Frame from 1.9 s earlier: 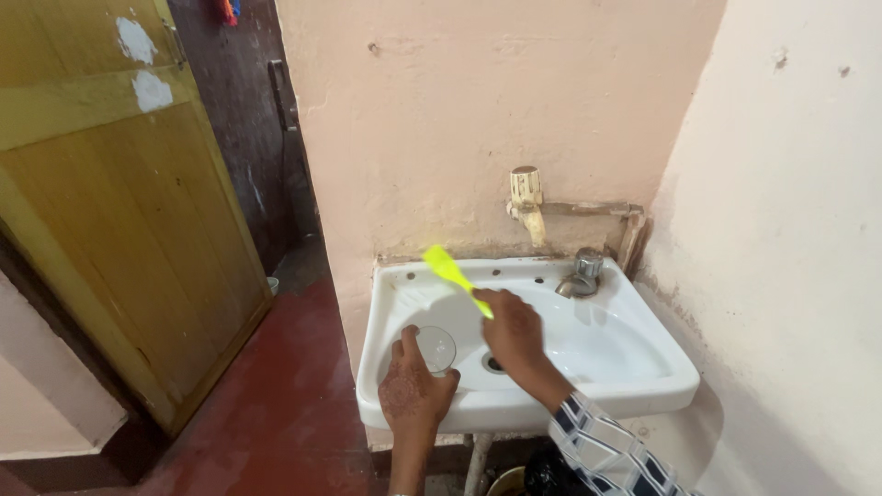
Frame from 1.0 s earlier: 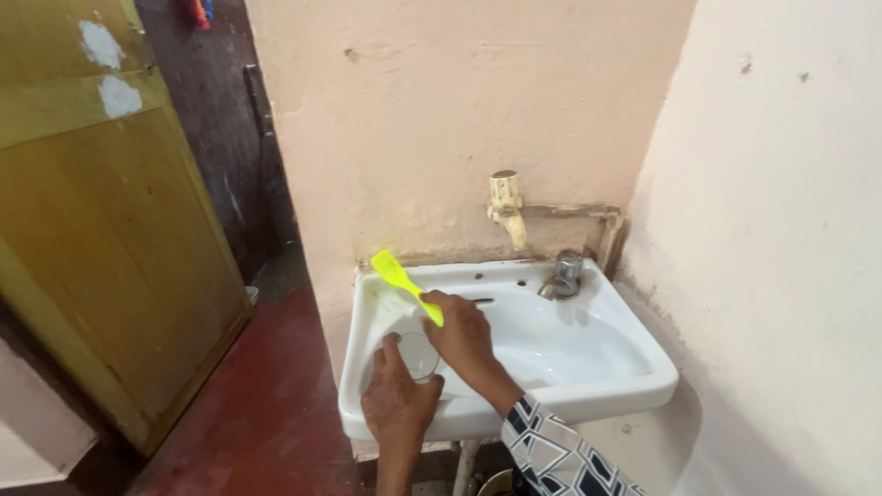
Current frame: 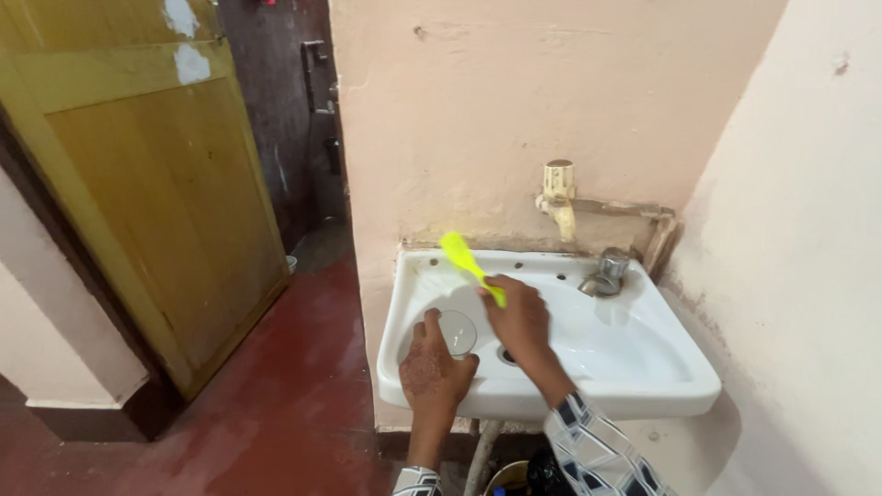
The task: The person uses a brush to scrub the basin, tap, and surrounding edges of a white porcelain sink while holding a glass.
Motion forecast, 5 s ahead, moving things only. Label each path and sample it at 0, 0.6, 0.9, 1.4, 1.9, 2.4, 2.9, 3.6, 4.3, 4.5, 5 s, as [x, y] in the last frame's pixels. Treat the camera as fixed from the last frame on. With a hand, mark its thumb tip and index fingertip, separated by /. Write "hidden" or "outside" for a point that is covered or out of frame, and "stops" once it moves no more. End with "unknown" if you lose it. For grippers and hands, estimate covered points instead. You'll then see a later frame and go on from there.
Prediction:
neon yellow scrub brush: [470, 265] [581, 270] [577, 271] [442, 262] [470, 283] [570, 293] [476, 303] [586, 311] [588, 321] [555, 309] [660, 362]
right hand: [480, 292]/[490, 281] [571, 301]/[581, 291] [564, 303]/[577, 292] [451, 293]/[458, 281] [489, 312]/[491, 299] [574, 330]/[577, 316] [500, 341]/[495, 323] [614, 355]/[605, 340] [627, 361]/[608, 347] [601, 333]/[595, 326] [707, 373]/[699, 356]

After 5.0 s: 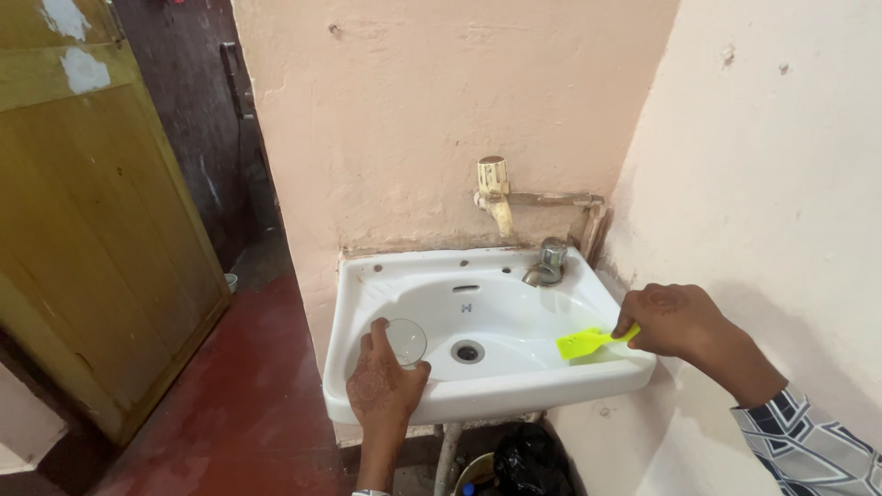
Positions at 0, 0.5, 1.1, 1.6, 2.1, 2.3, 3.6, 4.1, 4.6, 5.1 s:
neon yellow scrub brush: [595, 340] [494, 309] [578, 343] [519, 330] [456, 355] [496, 361] [539, 337] [521, 349] [502, 334] [492, 365]
right hand: [636, 346]/[629, 331] [531, 312]/[517, 309] [597, 324]/[595, 317] [541, 328]/[536, 321] [483, 351]/[475, 343] [531, 338]/[525, 335] [561, 342]/[563, 331] [533, 345]/[541, 332] [517, 331]/[529, 325] [520, 371]/[520, 360]

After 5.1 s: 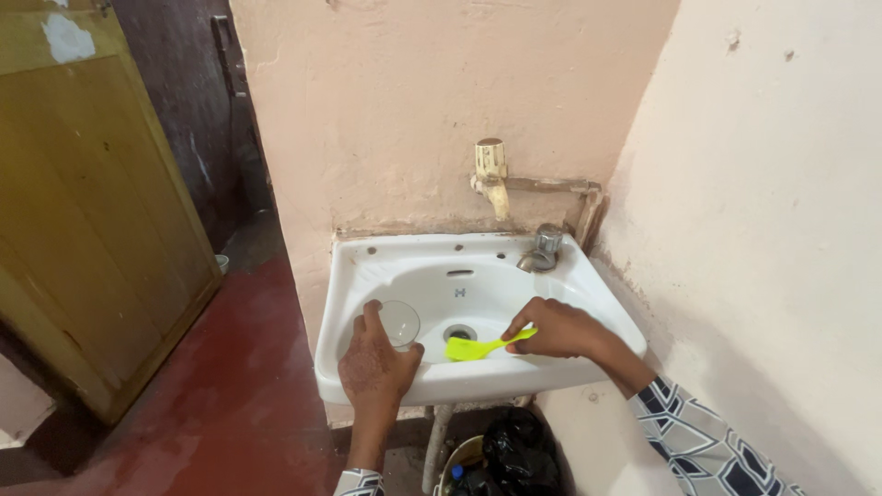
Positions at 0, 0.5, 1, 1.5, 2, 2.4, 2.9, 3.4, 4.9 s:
neon yellow scrub brush: [485, 347] [447, 337] [448, 325] [462, 308] [458, 316] [452, 320] [464, 285] [510, 261] [587, 282]
right hand: [512, 354]/[513, 343] [468, 344]/[473, 329] [465, 344]/[466, 328] [468, 332]/[472, 321] [474, 328]/[480, 315] [470, 330]/[478, 320] [481, 323]/[488, 303] [500, 300]/[504, 280] [602, 315]/[611, 299]

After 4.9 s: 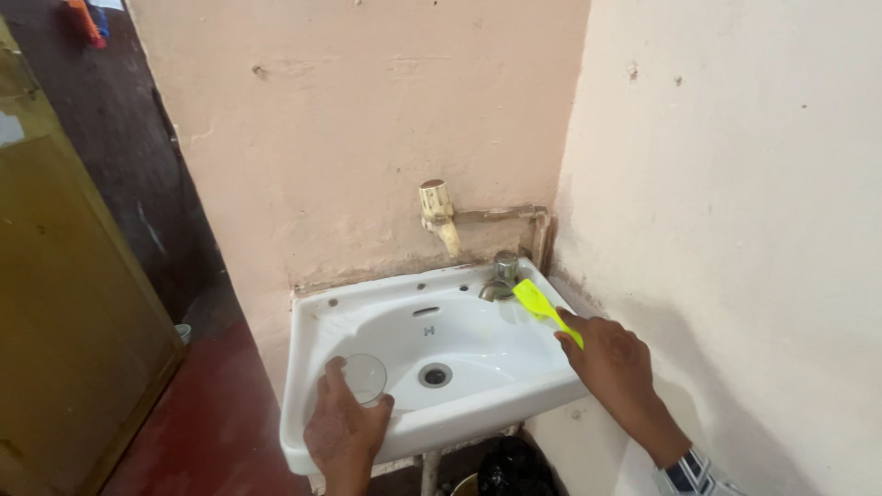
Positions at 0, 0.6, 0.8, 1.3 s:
neon yellow scrub brush: [544, 307] [565, 293] [550, 277] [550, 272]
right hand: [563, 337]/[569, 320] [580, 318]/[589, 304] [562, 299]/[570, 287] [571, 283]/[579, 273]

